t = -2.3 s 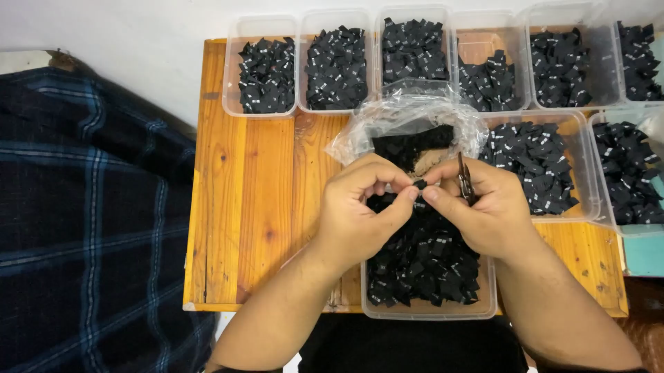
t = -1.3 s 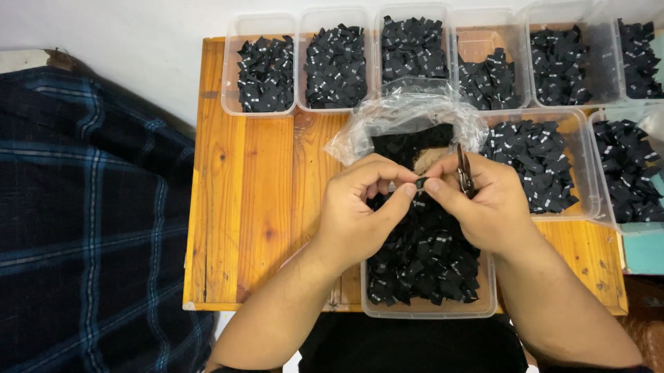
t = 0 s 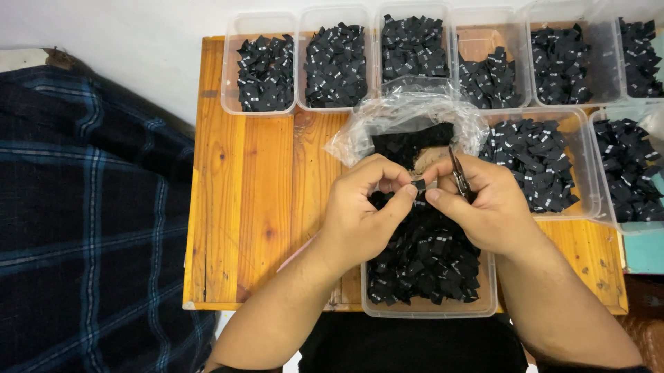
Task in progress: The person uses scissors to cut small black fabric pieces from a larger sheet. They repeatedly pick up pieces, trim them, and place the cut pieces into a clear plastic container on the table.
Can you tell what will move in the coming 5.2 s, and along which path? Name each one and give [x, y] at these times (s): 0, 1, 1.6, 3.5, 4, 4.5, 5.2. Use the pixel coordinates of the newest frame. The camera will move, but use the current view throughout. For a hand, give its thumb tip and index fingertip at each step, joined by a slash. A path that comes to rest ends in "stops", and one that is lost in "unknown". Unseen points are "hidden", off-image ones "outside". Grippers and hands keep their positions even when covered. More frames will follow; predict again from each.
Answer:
black thread snips: [461, 178] [459, 176] [497, 145] [469, 218] [478, 234] [492, 207] [484, 218]
small black fabric label: [419, 184] [421, 184] [449, 153] hidden hidden hidden hidden
left hand: [411, 186]/[412, 190] [416, 183]/[416, 187] [396, 166]/[398, 170] unknown
right hand: [430, 191]/[427, 179] [426, 185]/[427, 182] [454, 156]/[456, 156] [444, 230]/[438, 214] [460, 246]/[456, 228] [460, 211]/[455, 207] [443, 238]/[443, 223]

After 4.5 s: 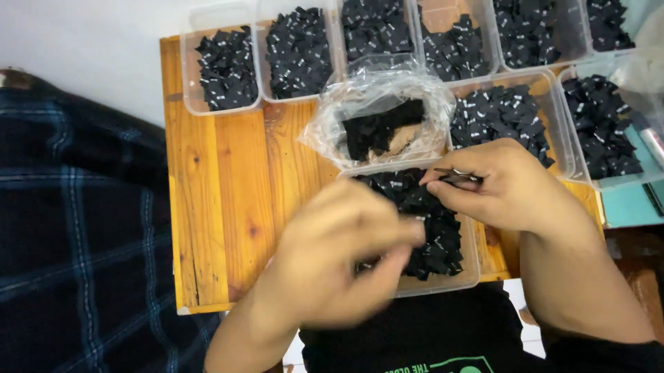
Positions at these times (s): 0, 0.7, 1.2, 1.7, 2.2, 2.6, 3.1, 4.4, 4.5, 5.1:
black thread snips: [459, 178] [452, 191] [452, 132] [443, 151] [439, 147] [439, 143] [440, 140] [440, 139] [439, 133] [408, 153]
small black fabric label: hidden [382, 185] [400, 149] [389, 141] [371, 138] [380, 145] [388, 152] [385, 151] [376, 151] [374, 153]
left hand: [400, 256]/[375, 263] [380, 190]/[385, 167] [382, 140]/[392, 142] [385, 151]/[380, 134] [365, 141]/[363, 132] [373, 147]/[369, 137] [378, 152]/[377, 138] [380, 157]/[377, 142] [376, 155]/[373, 141] [366, 154]/[365, 141]
right hand: [429, 187]/[424, 183] [415, 216]/[413, 200] [410, 148]/[410, 148] [399, 152]/[399, 145] [398, 152]/[394, 144] [393, 153]/[393, 141] [396, 152]/[398, 145] [405, 147]/[399, 142] [414, 142]/[399, 138] [394, 157]/[388, 154]

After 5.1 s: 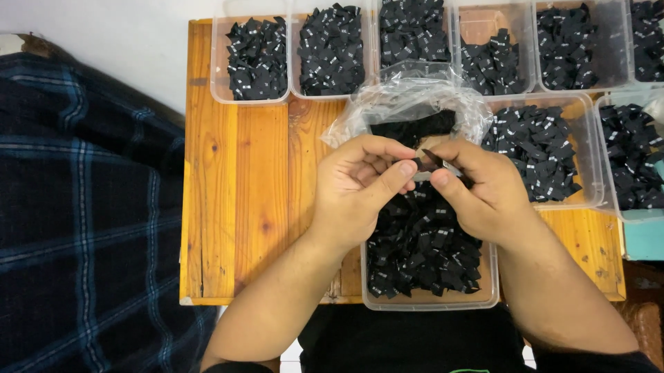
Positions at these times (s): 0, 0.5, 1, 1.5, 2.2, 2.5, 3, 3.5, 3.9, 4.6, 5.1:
black thread snips: [447, 167] [446, 169] [447, 169] [447, 172] [444, 166] [441, 169] [439, 170] [439, 170] [441, 170] [452, 157] [469, 160]
small black fabric label: [417, 164] [419, 166] [421, 168] [421, 167] [408, 151] [409, 153] [409, 157] [408, 157] [408, 157] [415, 159] [409, 160]
right hand: [433, 169]/[425, 165] [432, 173]/[428, 166] [431, 169]/[428, 165] [429, 167]/[429, 169] [428, 157]/[425, 168] [425, 159]/[421, 163] [425, 166]/[420, 168] [425, 162]/[421, 166] [426, 162]/[422, 166] [437, 160]/[434, 155] [441, 158]/[433, 150]

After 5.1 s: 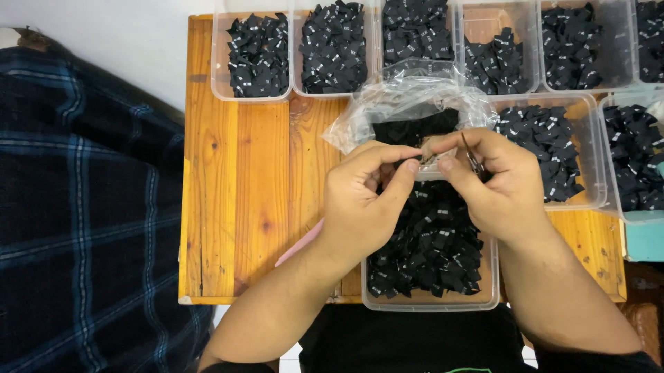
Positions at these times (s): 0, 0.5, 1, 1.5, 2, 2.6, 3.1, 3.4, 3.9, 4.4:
black thread snips: [473, 160] [469, 166] [461, 165] [457, 156] [460, 162] [468, 156] [470, 166] [473, 163] [481, 154] [477, 159]
small black fabric label: [413, 159] [418, 168] [416, 160] [397, 150] [403, 152] [400, 156] [422, 172] [429, 171] [429, 160] [423, 157]
left hand: [415, 163]/[423, 154] [424, 173]/[419, 134] [416, 166]/[411, 129] [397, 154]/[389, 126] [407, 156]/[395, 123] [402, 160]/[388, 121] [422, 175]/[420, 126] [425, 178]/[425, 130] [427, 168]/[427, 153] [418, 165]/[420, 151]
right hand: [444, 157]/[437, 149] [439, 166]/[433, 150] [433, 163]/[429, 162] [426, 165]/[424, 147] [427, 158]/[425, 150] [429, 151]/[427, 146] [423, 176]/[424, 156] [436, 164]/[433, 158] [445, 158]/[439, 142] [447, 171]/[441, 149]

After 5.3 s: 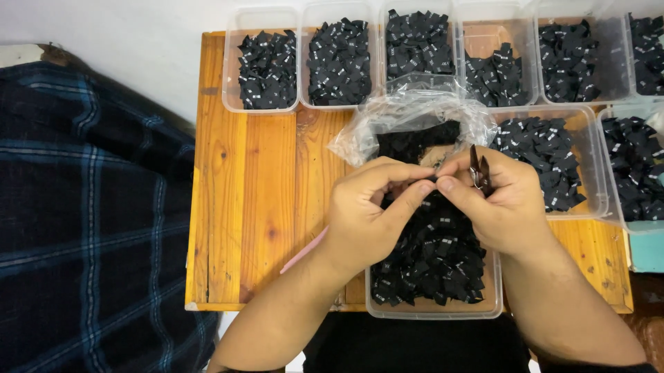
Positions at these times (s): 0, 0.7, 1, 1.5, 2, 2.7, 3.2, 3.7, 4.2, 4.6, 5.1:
black thread snips: [479, 173] [464, 166] [452, 177] [451, 182] [448, 187] [445, 191] [453, 178] [444, 184] [445, 184] [444, 184] [447, 179]
small black fabric label: [433, 179] [419, 170] [416, 173] [419, 180] [422, 186] [418, 184] [409, 172] stops
left hand: [430, 184]/[432, 172] [415, 176]/[416, 173] [410, 176]/[414, 176] [414, 182]/[418, 181] [418, 186]/[423, 185] [415, 185]/[417, 187] [410, 178]/[409, 174] [409, 176]/[409, 176] [414, 180]/[413, 178] [413, 179]/[413, 177] [411, 175]/[411, 172]
right hand: [442, 177]/[444, 179] [464, 173]/[437, 158] [438, 183]/[428, 163] [436, 191]/[427, 170] [435, 197]/[427, 173] [431, 198]/[423, 181] [444, 179]/[431, 167] [433, 189]/[422, 174] [433, 188]/[423, 175] [431, 189]/[421, 177] [437, 181]/[425, 171]

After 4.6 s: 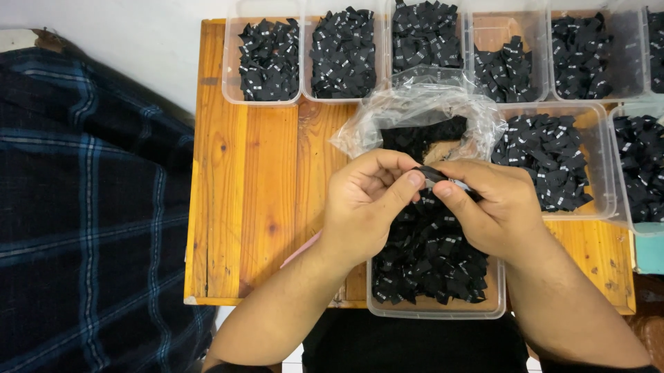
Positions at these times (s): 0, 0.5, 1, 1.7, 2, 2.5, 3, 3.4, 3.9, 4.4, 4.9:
black thread snips: [450, 181] [454, 176] [463, 159] [461, 160] [460, 168] [461, 162] [487, 150] [497, 165] [502, 175] [574, 150] [497, 203]
small black fabric label: [419, 169] [417, 165] [398, 148] [393, 142] [394, 141] [395, 140] [394, 141] [403, 149] [453, 170] [547, 140] hidden
left hand: [419, 175]/[419, 174] [417, 172]/[418, 168] [397, 155]/[398, 146] [392, 148]/[391, 140] [393, 149]/[393, 140] [394, 149]/[394, 137] [386, 150]/[395, 134] [404, 161]/[409, 143] [441, 179]/[445, 149] [397, 186]/[410, 189] [436, 234]/[434, 219]
right hand: [437, 186]/[427, 173] [444, 178]/[431, 167] [450, 164]/[462, 137] [448, 166]/[442, 127] [436, 179]/[446, 138] [443, 171]/[448, 131] [460, 154]/[476, 116] [459, 160]/[458, 140] [462, 168]/[465, 160] [552, 145]/[550, 138] [470, 214]/[462, 191]

